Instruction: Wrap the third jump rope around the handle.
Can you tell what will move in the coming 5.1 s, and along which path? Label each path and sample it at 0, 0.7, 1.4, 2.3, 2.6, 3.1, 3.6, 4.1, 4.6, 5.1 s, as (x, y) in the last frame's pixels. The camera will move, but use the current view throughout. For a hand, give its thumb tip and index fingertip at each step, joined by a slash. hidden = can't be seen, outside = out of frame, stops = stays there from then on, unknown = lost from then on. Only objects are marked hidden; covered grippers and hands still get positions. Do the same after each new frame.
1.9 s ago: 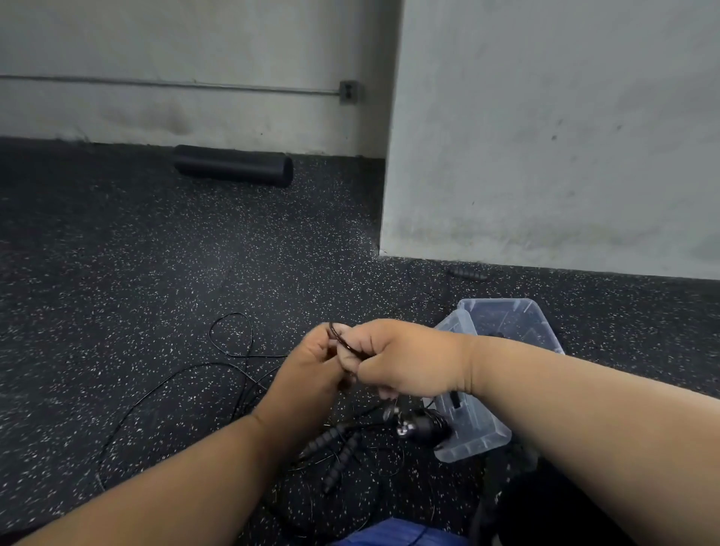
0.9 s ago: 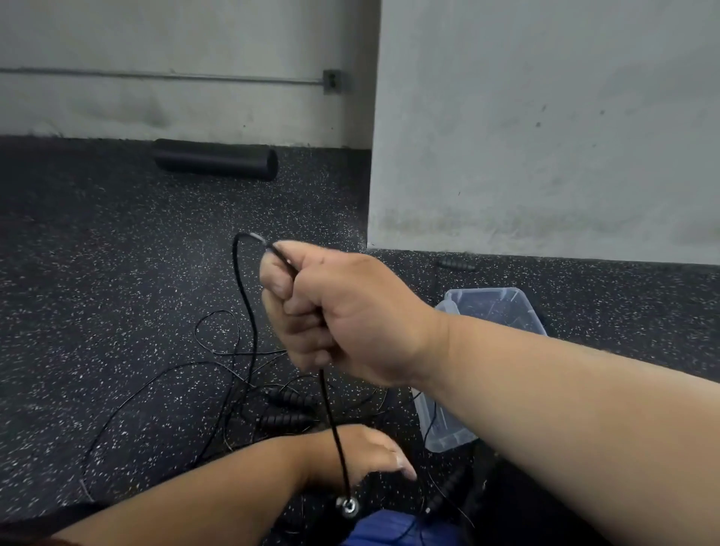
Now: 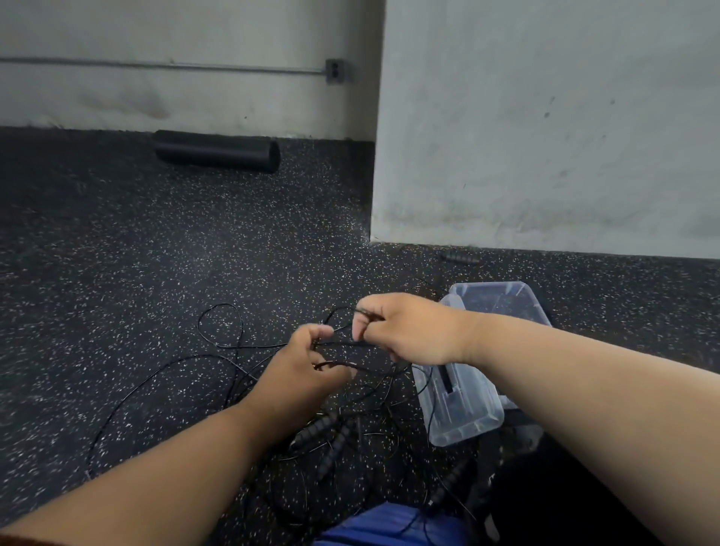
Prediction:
black jump rope with foam handles: (338, 365) (311, 334) (292, 397) (297, 389) (305, 402) (309, 376) (306, 303) (273, 282) (337, 332) (325, 363)
left hand: (354, 370)/(339, 336) (315, 312)/(320, 343) (348, 363)/(347, 332) (330, 327)/(342, 341) (331, 365)/(347, 353) (303, 290)/(321, 304) (280, 289)/(254, 266) (277, 300)/(267, 292) (343, 350)/(325, 346) (317, 363)/(322, 348)
right hand: (367, 330)/(356, 339) (360, 286)/(351, 247) (339, 290)/(334, 313) (323, 311)/(325, 319) (349, 293)/(359, 293) (342, 333)/(319, 332) (318, 310)/(331, 328) (320, 315)/(346, 332) (337, 302)/(356, 314) (311, 351)/(350, 324)

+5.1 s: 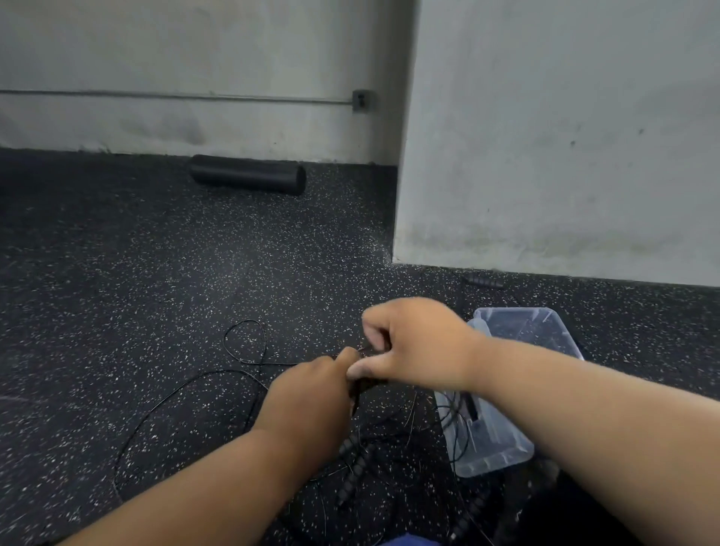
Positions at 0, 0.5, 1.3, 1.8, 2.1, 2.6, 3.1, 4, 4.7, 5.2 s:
black jump rope with foam handles: (360, 385) (363, 376) (359, 372) (369, 382) (364, 408) (354, 368) (362, 341) (330, 356) (384, 400) (304, 328)
left hand: (351, 384)/(356, 369) (354, 394)/(366, 371) (331, 371)/(361, 361) (383, 402)/(354, 398) (384, 434)/(371, 415) (349, 402)/(333, 396) (381, 363)/(363, 343) (352, 376)/(342, 348) (414, 430)/(414, 420) (325, 293)/(323, 298)
right hand: (348, 373)/(385, 347) (356, 402)/(370, 377) (353, 360)/(379, 366) (357, 346)/(395, 366) (352, 387)/(379, 389) (365, 417)/(334, 410) (381, 345)/(397, 363) (363, 347)/(382, 363) (380, 270)/(376, 292) (412, 266)/(371, 269)

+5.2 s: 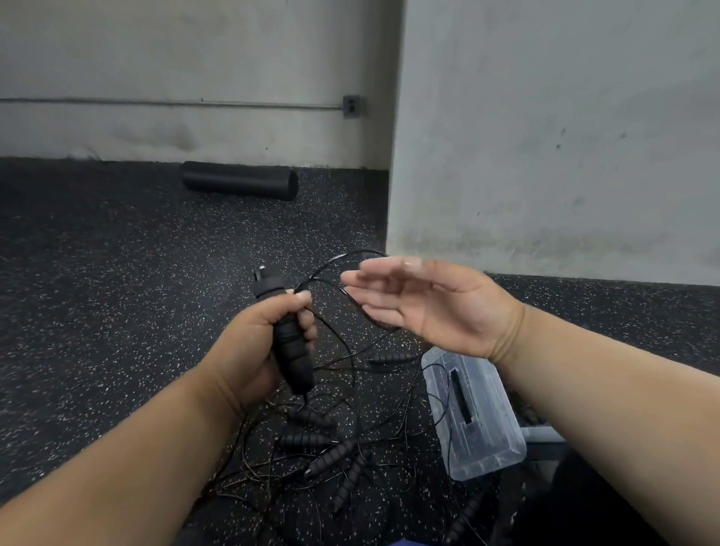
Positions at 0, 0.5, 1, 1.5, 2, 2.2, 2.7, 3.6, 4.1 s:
black jump rope with foam handles: (290, 335) (279, 323) (317, 369) (286, 324) (354, 399) (361, 401) (271, 321) (344, 397) (257, 306)
left hand: (312, 300)/(310, 305) (298, 282)/(307, 285) (357, 352)/(340, 363) (298, 261)/(302, 278) (395, 416)/(394, 402) (401, 415)/(386, 434) (268, 246)/(275, 278) (387, 385)/(380, 405) (256, 251)/(261, 259)
right hand: (397, 272)/(356, 275) (335, 372)/(330, 384) (370, 275)/(349, 281) (329, 365)/(332, 397) (347, 233)/(361, 269) (365, 222)/(359, 251) (335, 357)/(368, 298) (367, 210)/(344, 250) (348, 345)/(373, 407)

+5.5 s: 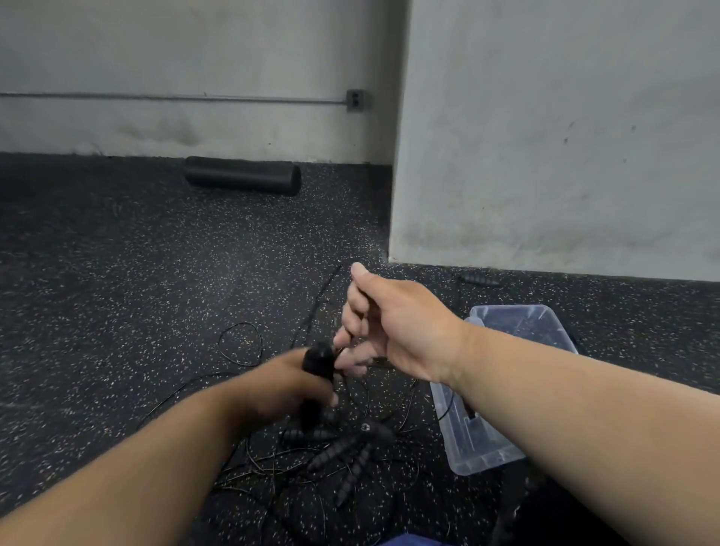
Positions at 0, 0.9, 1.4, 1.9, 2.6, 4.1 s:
black jump rope with foam handles: (322, 377) (315, 337) (362, 363) (370, 369) (323, 317) (330, 334)
left hand: (340, 401)/(362, 368) (303, 286)/(311, 298) (355, 368)/(382, 315) (391, 373)/(402, 349) (322, 299)/(334, 283) (346, 348)/(323, 349)
right hand: (350, 269)/(360, 310) (343, 358)/(350, 376) (364, 323)/(345, 334) (357, 333)/(343, 348) (340, 331)/(347, 353) (354, 299)/(357, 318)

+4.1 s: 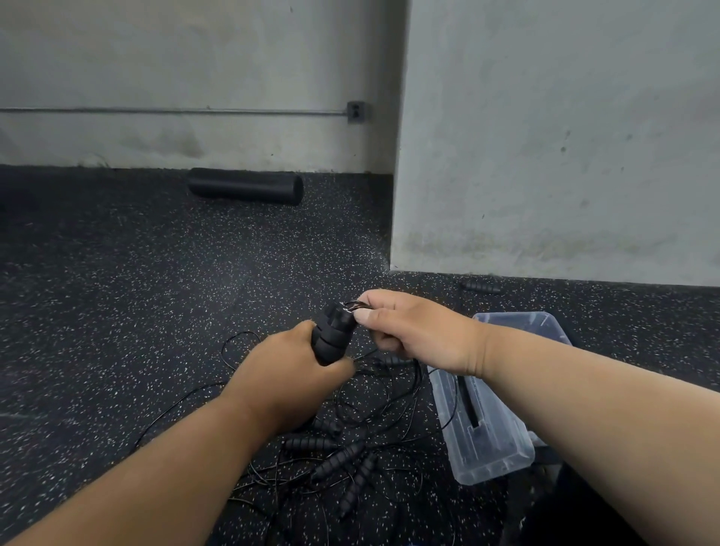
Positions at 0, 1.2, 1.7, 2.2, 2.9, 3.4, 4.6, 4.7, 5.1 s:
black jump rope with foam handles: (332, 343) (341, 312) (355, 361) (334, 332) (378, 408) (326, 357) (382, 406) (359, 354) (326, 391)
left hand: (347, 357)/(324, 358) (298, 285)/(252, 258) (340, 374)/(349, 305) (343, 362)/(335, 355) (368, 410)/(363, 393) (316, 376)/(316, 340) (383, 417)/(384, 401) (365, 382)/(362, 339) (321, 406)/(322, 372)
right hand: (355, 309)/(358, 327) (350, 350)/(370, 345) (367, 393)/(391, 372) (384, 294)/(383, 328) (361, 375)/(382, 360) (360, 412)/(360, 416) (367, 369)/(396, 354) (367, 337)/(394, 357) (344, 400)/(364, 396)

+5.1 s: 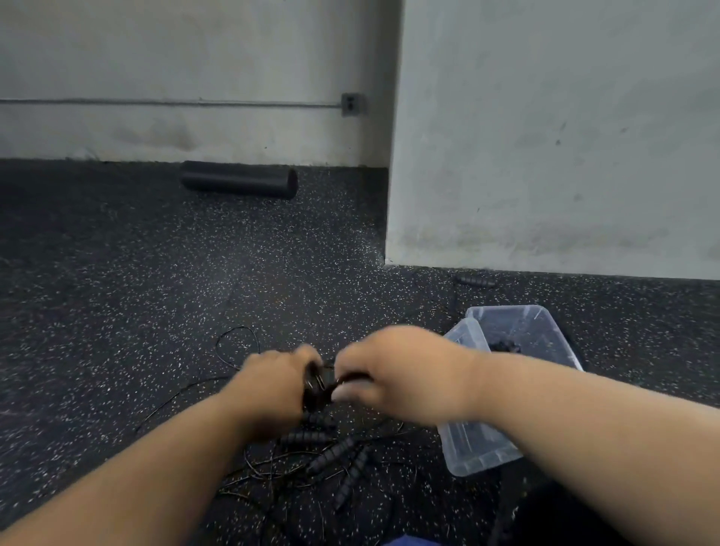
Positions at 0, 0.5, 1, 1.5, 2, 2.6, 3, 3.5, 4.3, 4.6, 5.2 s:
black jump rope with foam handles: (319, 385) (295, 329) (330, 333) (313, 327) (323, 325) (329, 326) (333, 322) (326, 307) (323, 297) (326, 296) (304, 282)
left hand: (316, 400)/(316, 366) (297, 348)/(288, 308) (349, 372)/(344, 325) (331, 353)/(338, 359) (344, 350)/(355, 348) (358, 343)/(373, 336) (358, 342)/(379, 335) (350, 357)/(370, 330) (338, 312)/(348, 302) (336, 313)/(340, 299) (298, 280)/(344, 279)
right hand: (337, 394)/(358, 390) (350, 398)/(373, 402) (361, 333)/(379, 353) (346, 357)/(374, 369) (361, 366)/(389, 365) (349, 351)/(380, 360) (341, 340)/(377, 332) (343, 317)/(353, 298) (348, 306)/(345, 293) (351, 307)/(351, 299) (331, 332)/(342, 330)

